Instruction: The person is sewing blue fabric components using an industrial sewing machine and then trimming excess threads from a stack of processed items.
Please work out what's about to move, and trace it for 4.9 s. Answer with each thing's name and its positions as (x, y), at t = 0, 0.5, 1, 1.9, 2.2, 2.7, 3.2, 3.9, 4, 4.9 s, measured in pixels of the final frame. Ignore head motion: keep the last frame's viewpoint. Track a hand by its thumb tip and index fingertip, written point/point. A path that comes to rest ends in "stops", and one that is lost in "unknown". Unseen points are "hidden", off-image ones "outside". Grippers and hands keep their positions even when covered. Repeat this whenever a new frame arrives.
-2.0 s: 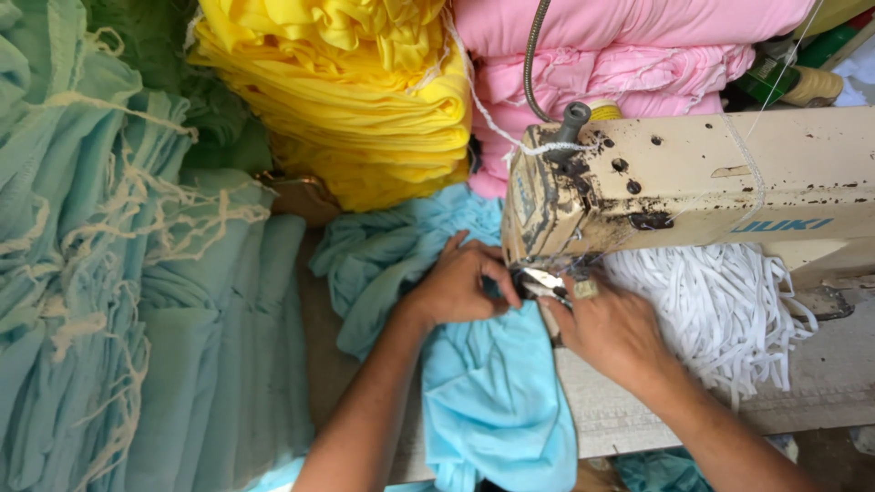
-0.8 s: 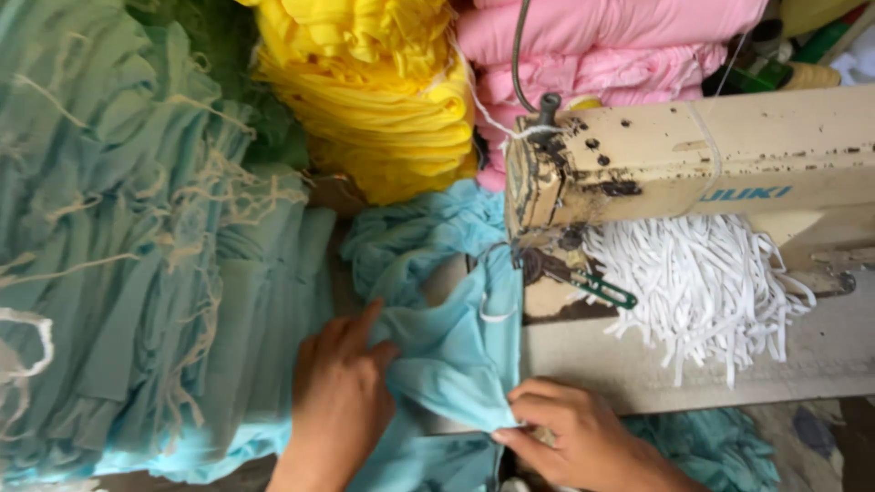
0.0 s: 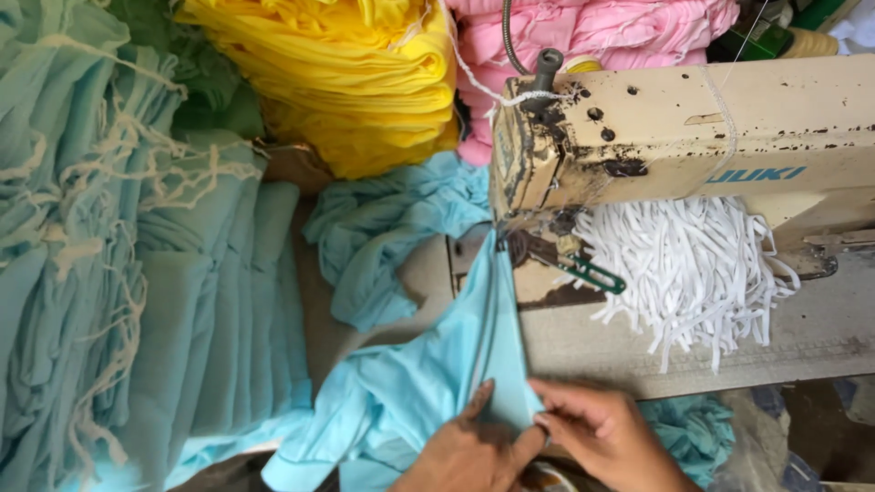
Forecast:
light blue fabric piece: (424, 376) (428, 361) (442, 332) (418, 348) (413, 353) (417, 331) (417, 311) (403, 340) (408, 346) (423, 328)
left hand: (517, 470)/(527, 434) (485, 364)/(501, 335) (473, 285)/(489, 262) (503, 338)/(489, 324) (512, 456)/(519, 419) (481, 352)/(485, 328) (468, 294)/(481, 274) (491, 330)/(488, 299) (471, 309)/(472, 284) (492, 349)/(503, 326)
right hand: (544, 426)/(529, 386) (539, 435)/(524, 423) (524, 331)/(517, 324) (528, 414)/(530, 405) (539, 406)/(531, 356) (523, 415)/(513, 404) (514, 330)/(506, 325) (500, 412)/(513, 398) (503, 415)/(505, 405) (534, 407)/(525, 397)

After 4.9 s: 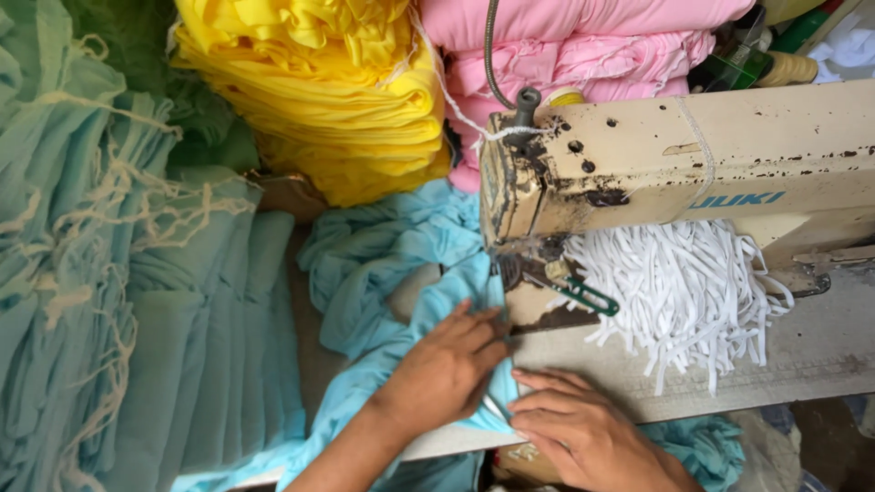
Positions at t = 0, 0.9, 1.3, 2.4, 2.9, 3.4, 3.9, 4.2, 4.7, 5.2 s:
light blue fabric piece: (417, 348) (415, 369) (426, 374) (418, 330) (424, 352) (418, 353) (408, 347) (401, 344) (388, 333) (377, 317)
left hand: (486, 370)/(497, 346) (471, 314)/(468, 313) outside/(527, 458) (469, 335)/(496, 303) (504, 468)/(488, 455) (485, 366)/(509, 329) (486, 316)/(500, 285) (490, 362)/(499, 326) (487, 325)/(500, 296) (469, 289)/(479, 272)
right hand: (528, 429)/(519, 419) (494, 391)/(499, 368) (544, 424)/(540, 417) (519, 358)/(516, 354) (539, 433)/(524, 414) (535, 485)/(540, 474) (519, 400)/(518, 390) (518, 408)/(516, 394) (509, 358)/(504, 346) (491, 329)/(480, 315)

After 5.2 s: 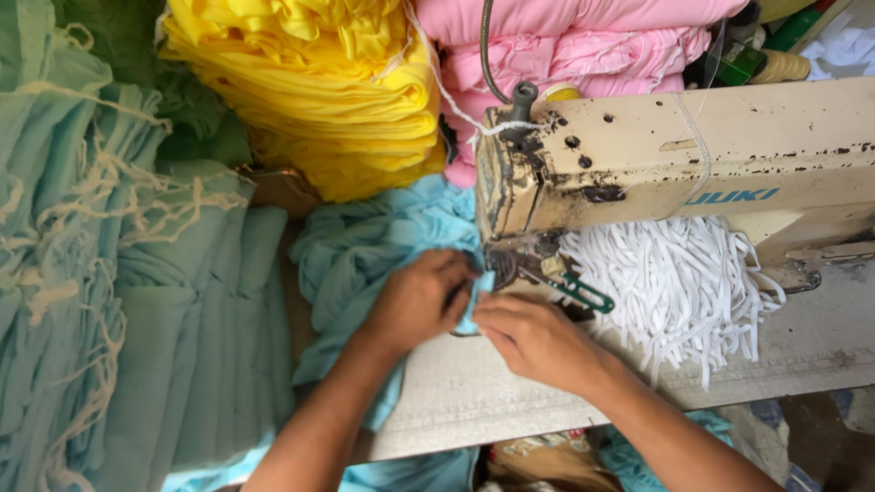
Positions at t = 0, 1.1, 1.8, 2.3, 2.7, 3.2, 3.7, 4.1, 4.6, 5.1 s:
light blue fabric piece: (369, 321) (358, 339) stops
light blue fabric piece: hidden outside outside (500, 402) (503, 379) (501, 384) (498, 376) stops
white elastic strip: hidden hidden hidden hidden hidden hidden (510, 429) (468, 403) (499, 472) (490, 481)
left hand: (463, 292)/(473, 275) outside outside (480, 366)/(483, 350) (467, 264)/(468, 258) (465, 291)/(466, 277) outside/(435, 466) (306, 452)/(301, 438) (407, 412)/(421, 395) (475, 411)/(485, 379)
right hand: (486, 332)/(475, 319) outside outside (529, 339)/(539, 338) (522, 262)/(533, 258) (630, 295)/(629, 284) (600, 396)/(586, 383) (655, 377)/(647, 363) (579, 392)/(568, 390) (487, 416)/(493, 402)

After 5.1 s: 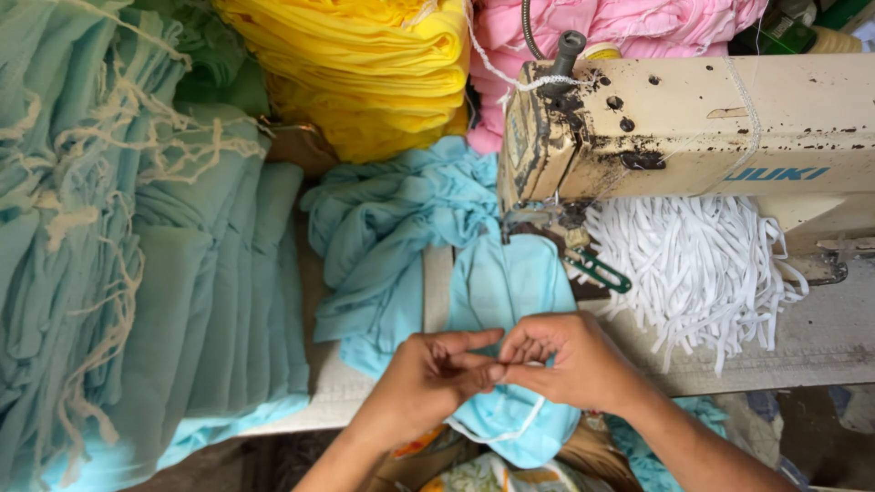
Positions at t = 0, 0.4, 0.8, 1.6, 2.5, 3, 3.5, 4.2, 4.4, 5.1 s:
green-handled thread snips: (597, 269) (597, 269) (597, 269) (597, 269) (597, 269) (597, 269) (600, 266) (536, 222) (545, 225) (704, 337)
light blue fabric piece: (376, 301) (376, 301) (376, 301) (376, 301) (376, 301) (376, 301) (376, 301) (376, 301) (376, 301) (425, 333)
light blue fabric piece: (513, 335) (513, 335) (513, 335) (515, 339) (511, 327) (534, 338) (504, 334) (485, 321) (486, 325) (505, 371)
crumpled bunch of light blue fabric: (399, 202) (399, 202) (399, 202) (399, 202) (399, 202) (399, 202) (399, 202) (399, 202) (399, 202) (444, 236)
white elastic strip: (500, 435) (504, 418) (510, 326) (520, 324) (516, 296) (541, 251) (524, 258) (501, 267) (501, 270) (495, 272)
left hand: (490, 366)/(501, 337) (484, 346)/(505, 322) (496, 238)/(496, 234) (492, 251)/(493, 238) (481, 241)/(498, 226) (560, 270)/(522, 219) (513, 255)/(509, 224) (504, 250)/(512, 238) (507, 255)/(517, 241) (445, 267)/(407, 212)
right hand: (500, 373)/(507, 360) (512, 354)/(504, 339) (516, 248)/(512, 248) (526, 254)/(521, 248) (549, 242)/(532, 223) (851, 258)/(837, 251) (594, 261)/(601, 238) (546, 239)/(550, 219) (559, 239)/(573, 240) unknown

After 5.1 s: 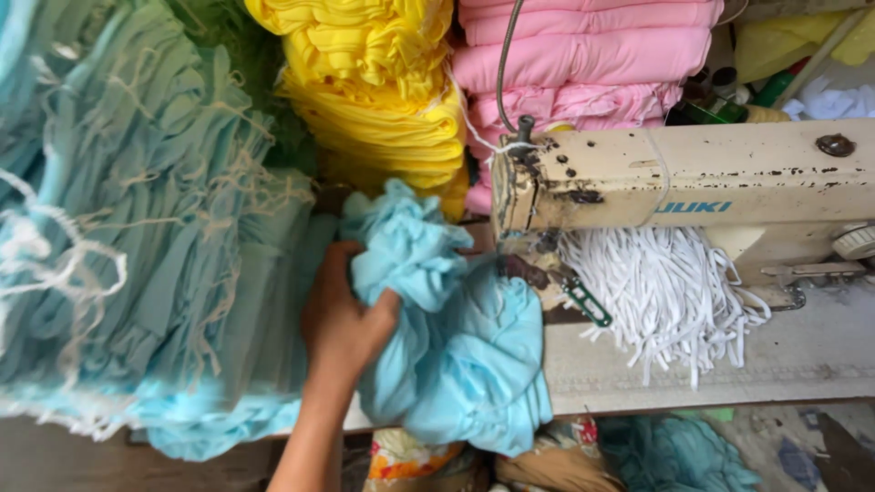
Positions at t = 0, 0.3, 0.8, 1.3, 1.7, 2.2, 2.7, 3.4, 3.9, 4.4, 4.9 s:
green-handled thread snips: (584, 299) (584, 299) (584, 299) (541, 322) (533, 300) (335, 428) outside (6, 234) outside outside outside
crumpled bunch of light blue fabric: (407, 273) (532, 402) (734, 441) hidden hidden hidden hidden hidden hidden hidden hidden
left hand: (393, 286)/(361, 248) (516, 460)/(477, 390) outside outside outside outside outside outside outside outside outside

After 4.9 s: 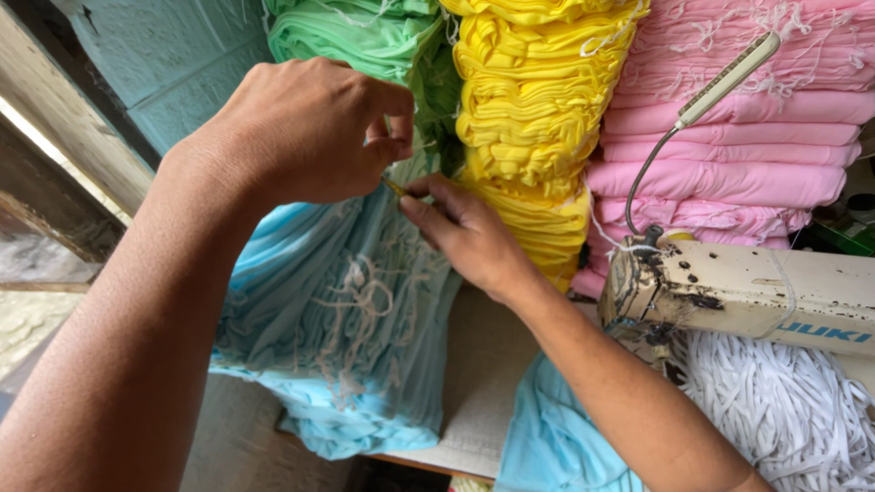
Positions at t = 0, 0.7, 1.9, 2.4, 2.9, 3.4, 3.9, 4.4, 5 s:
green-handled thread snips: (407, 195) (419, 197) hidden (453, 247) (450, 288) (432, 281) (439, 288) (394, 301) (401, 303)
left hand: (383, 140)/(392, 143) (391, 135)/(400, 138) (446, 176)/(450, 149) (314, 320)/(319, 329) outside/(447, 444) (297, 336)/(317, 310) (300, 291)/(294, 298) (372, 265)/(362, 261) (317, 334)/(302, 313)
right hand: (405, 210)/(402, 205) (404, 208)/(404, 199) (443, 206)/(437, 189) (456, 265)/(448, 255) (444, 308)/(436, 282) (424, 308)/(415, 280) (434, 313)/(424, 283) (377, 322)/(382, 278) (375, 328)/(377, 281)

